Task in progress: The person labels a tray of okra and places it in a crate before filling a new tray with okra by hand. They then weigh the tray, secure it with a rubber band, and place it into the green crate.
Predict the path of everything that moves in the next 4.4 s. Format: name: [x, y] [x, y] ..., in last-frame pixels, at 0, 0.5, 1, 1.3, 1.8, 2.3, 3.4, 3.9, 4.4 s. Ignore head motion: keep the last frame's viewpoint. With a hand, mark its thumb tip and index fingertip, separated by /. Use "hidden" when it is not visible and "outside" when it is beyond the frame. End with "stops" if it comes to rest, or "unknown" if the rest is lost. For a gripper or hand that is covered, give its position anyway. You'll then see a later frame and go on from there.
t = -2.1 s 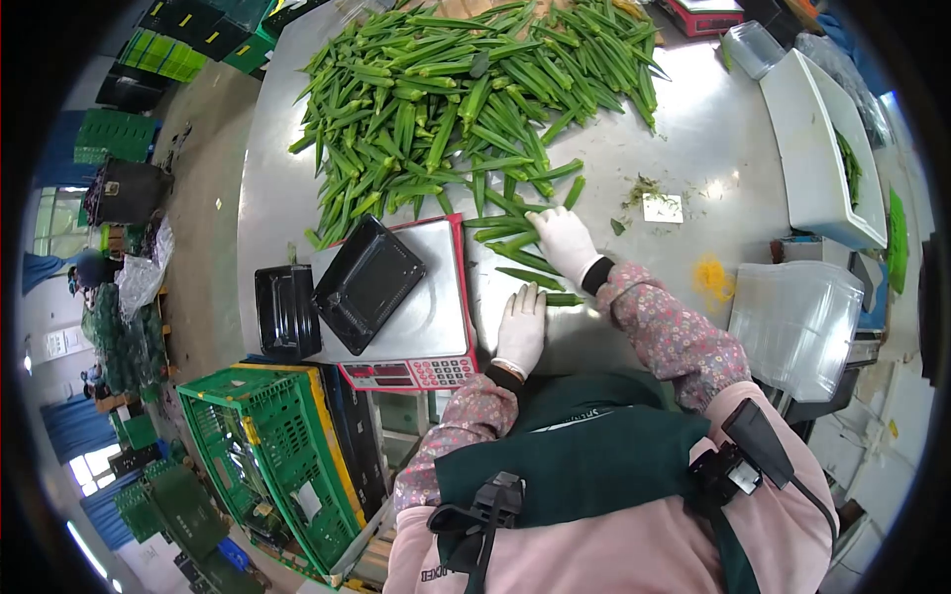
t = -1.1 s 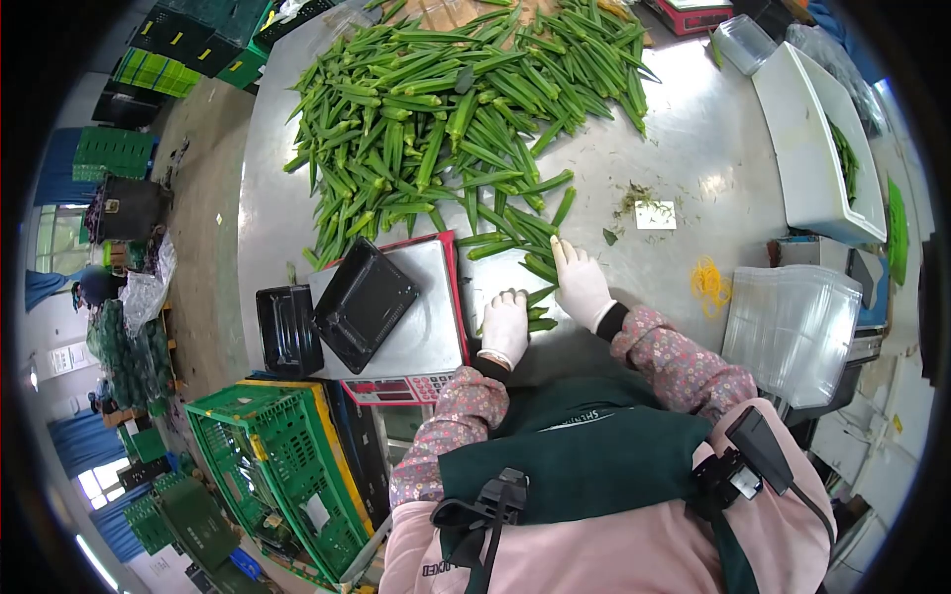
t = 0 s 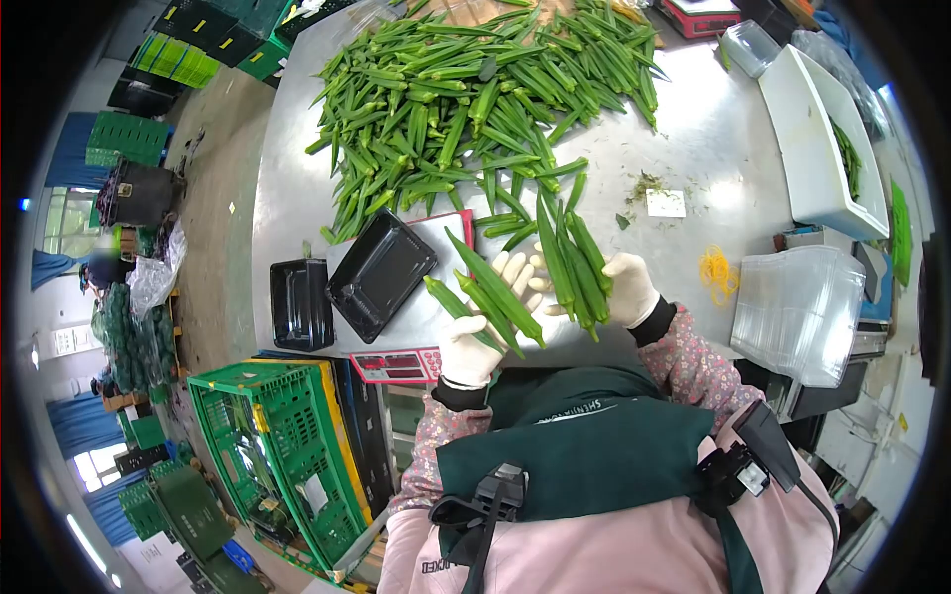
black plastic tray: [380, 275] [380, 275] [381, 280] [385, 278] [387, 282] [397, 279] stops
small bunch of okra: [484, 297] [365, 277] [391, 294] [391, 294] [391, 294] [391, 294] hidden hidden hidden
large bunch of okra: [574, 264] [544, 263] [530, 248] [465, 234] [393, 275] stops
small okra pod: [568, 168] [568, 168] [568, 168] [568, 168] [568, 168] [568, 168] [568, 168] [705, 128] [589, 156]
left hand: [481, 322]/[504, 255] [396, 299]/[375, 260] [379, 292]/[348, 262] [368, 331]/[340, 311] [372, 325]/[356, 309] [372, 324]/[351, 305] [355, 336]/[339, 318] [366, 333]/[348, 311] [362, 356]/[346, 336]
right hand: [609, 267]/[549, 254] [576, 260]/[507, 250] [537, 243]/[489, 237] [447, 267]/[428, 223] [383, 283]/[364, 248] [474, 266]/[470, 255] [589, 224]/[596, 213] [692, 126]/[688, 115] [576, 167]/[589, 157]

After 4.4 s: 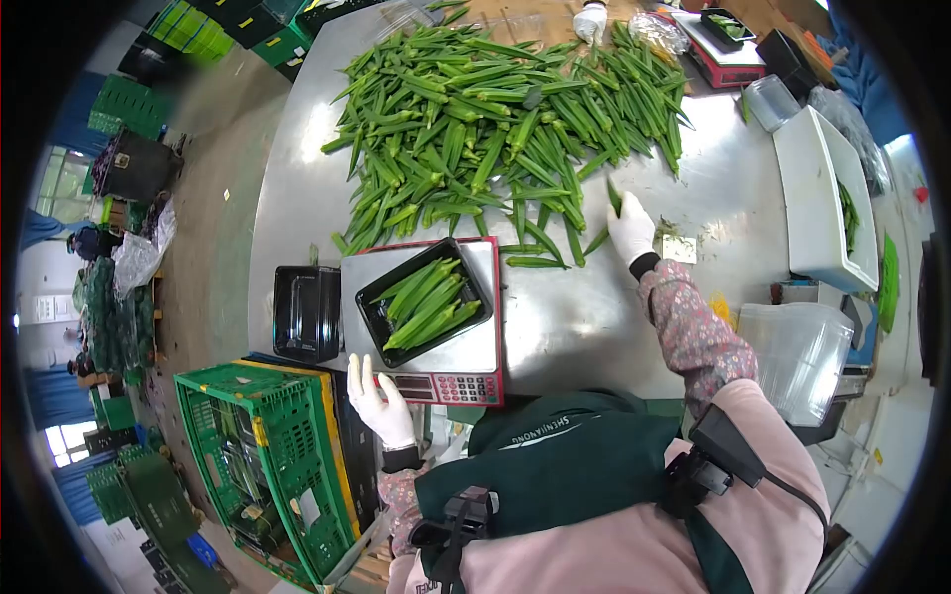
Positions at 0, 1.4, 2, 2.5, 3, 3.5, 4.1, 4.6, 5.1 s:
few okra pods: [529, 257] [486, 290] [437, 281] hidden hidden hidden hidden hidden hidden
okra pod: hidden hidden [524, 251] [541, 269] [497, 248] [419, 289] hidden hidden hidden
okra pod: hidden hidden [521, 267] [521, 267] [521, 267] [521, 267] [521, 267] [521, 267] [516, 239]
left hand: [381, 378]/[366, 357] [367, 395]/[358, 379] [349, 407]/[339, 393] [350, 392]/[342, 378] [352, 380]/[344, 365] [348, 388]/[339, 374] [335, 378]/[325, 365] [363, 313]/[359, 300] [378, 305]/[374, 301]
right hand: [605, 208]/[618, 199] [458, 318]/[448, 302] [541, 249]/[548, 231] [564, 293]/[550, 298] [527, 286]/[527, 276] [506, 242]/[500, 231] [544, 282]/[550, 269] [545, 282]/[552, 270] [534, 268]/[539, 257]

